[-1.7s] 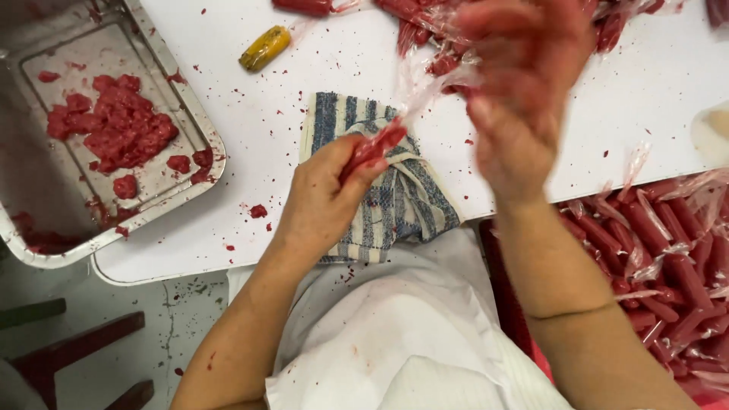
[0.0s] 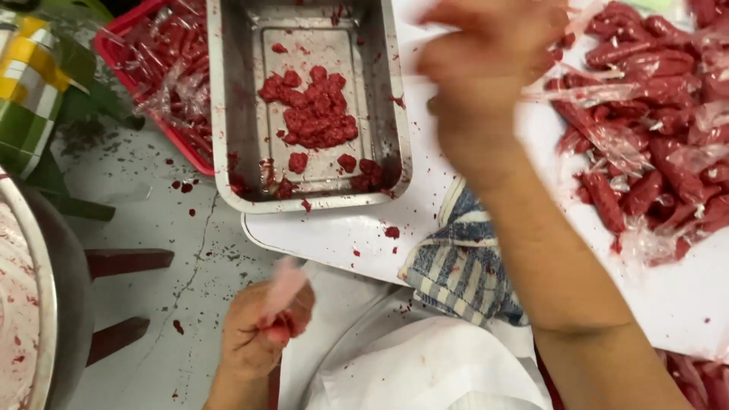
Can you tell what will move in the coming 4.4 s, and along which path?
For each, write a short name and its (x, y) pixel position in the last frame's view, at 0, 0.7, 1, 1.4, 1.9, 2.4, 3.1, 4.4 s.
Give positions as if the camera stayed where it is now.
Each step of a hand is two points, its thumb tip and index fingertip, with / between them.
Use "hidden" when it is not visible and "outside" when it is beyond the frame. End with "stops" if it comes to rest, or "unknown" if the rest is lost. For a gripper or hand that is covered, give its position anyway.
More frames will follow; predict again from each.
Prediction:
red sausage in clear plastic casing: (277, 325) (484, 271) (459, 252) (458, 250) (481, 276) (507, 256) (500, 236) (511, 109)
left hand: (296, 320)/(302, 324) (474, 256)/(458, 258) (380, 254)/(388, 259) (400, 290)/(402, 292) (484, 269)/(489, 269) (508, 253)/(499, 268) (509, 269)/(486, 235) (459, 203)/(457, 194)
right hand: (438, 60)/(403, 81) (520, 272)/(481, 264) (537, 268)/(517, 264) (458, 288)/(453, 282) (522, 269)/(519, 267) (510, 262)/(507, 267) (488, 238)/(504, 228) (522, 88)/(536, 68)

